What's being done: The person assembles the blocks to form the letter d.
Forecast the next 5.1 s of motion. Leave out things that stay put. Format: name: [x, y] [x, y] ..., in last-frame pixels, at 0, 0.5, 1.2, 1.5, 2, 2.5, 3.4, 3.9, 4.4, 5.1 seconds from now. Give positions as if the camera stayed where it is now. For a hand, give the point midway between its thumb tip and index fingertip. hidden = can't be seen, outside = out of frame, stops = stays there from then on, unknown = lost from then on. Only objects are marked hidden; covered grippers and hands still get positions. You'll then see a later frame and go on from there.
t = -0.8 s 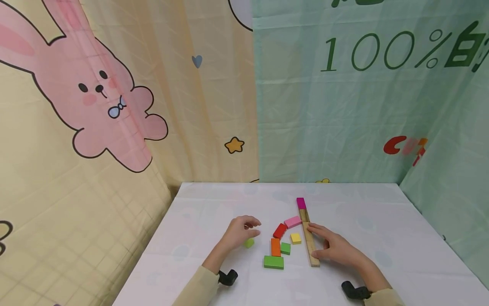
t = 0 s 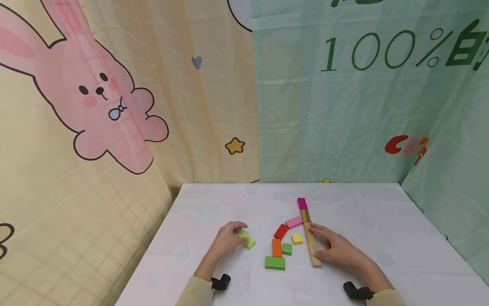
lime green rectangular block: [247, 240] [247, 238] [247, 238] [249, 237] [252, 238] [253, 236] [263, 234] [275, 235] [282, 237] [294, 246]
left hand: [246, 235] [247, 240] [248, 240] [249, 240] [253, 241] [253, 236] [261, 234] [271, 234] [280, 238] [291, 246]

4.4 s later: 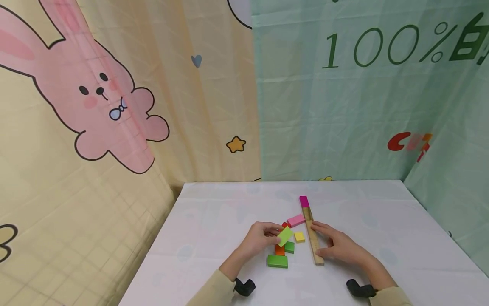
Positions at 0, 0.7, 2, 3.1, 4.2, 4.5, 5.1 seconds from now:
lime green rectangular block: [285, 236] [296, 245] [295, 262] [291, 264] [287, 265] stops
left hand: [282, 236] [293, 245] [294, 257] [286, 258] [283, 258] stops

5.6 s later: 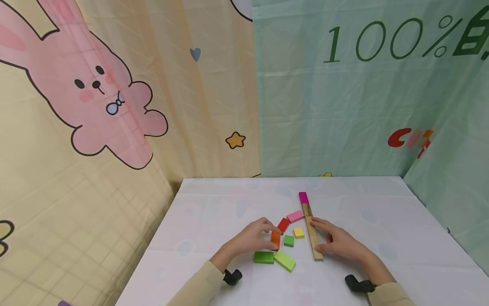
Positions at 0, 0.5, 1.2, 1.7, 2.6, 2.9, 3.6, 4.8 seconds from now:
green rectangular block: [264, 257] [264, 257] [264, 257] [263, 257] [259, 258] [259, 258] [264, 254] [284, 255]
left hand: [278, 243] [267, 241] [261, 251] [261, 259] [257, 257] [256, 255] [261, 251] [278, 251]

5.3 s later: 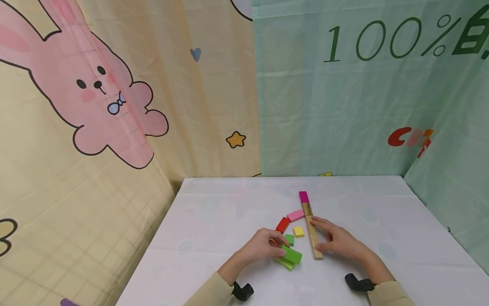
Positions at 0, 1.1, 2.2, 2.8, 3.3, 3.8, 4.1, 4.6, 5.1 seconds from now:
green rectangular block: [292, 255] [307, 261] [307, 266] [308, 268] stops
left hand: [287, 251] [304, 259] [304, 264] [304, 268] [304, 266] [296, 247] [292, 238] [291, 247] unknown
right hand: [311, 234] [311, 234] [311, 234] [312, 233] [311, 234] [311, 229] [305, 228] [291, 235] [288, 241]

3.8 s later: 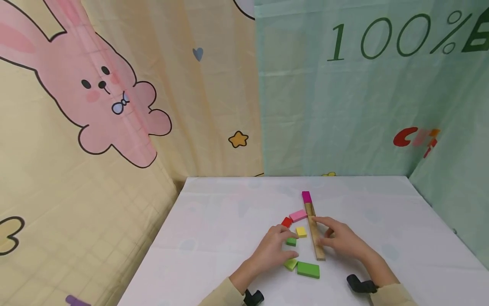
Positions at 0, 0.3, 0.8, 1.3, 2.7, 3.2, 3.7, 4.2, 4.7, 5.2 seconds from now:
small green square block: [291, 241] [291, 241] [291, 241] [292, 238] [303, 241] [310, 248] [315, 257] [320, 264] [321, 271] [320, 271]
left hand: [298, 248] [293, 239] [293, 248] unknown
right hand: [313, 230] [307, 229] [293, 235] [289, 241] [301, 246] [308, 254] [313, 261] [318, 269] [318, 277] [317, 278]

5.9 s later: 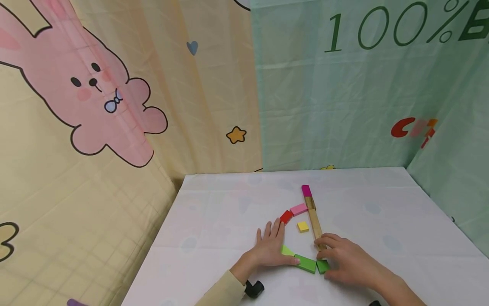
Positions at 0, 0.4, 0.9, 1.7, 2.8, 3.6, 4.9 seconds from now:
small yellow square block: [303, 226] [303, 226] [303, 226] [302, 227] [302, 227] [308, 225] [325, 241]
right hand: [319, 273] [316, 257] [306, 236] [298, 230] [297, 231] [301, 229] [319, 244]

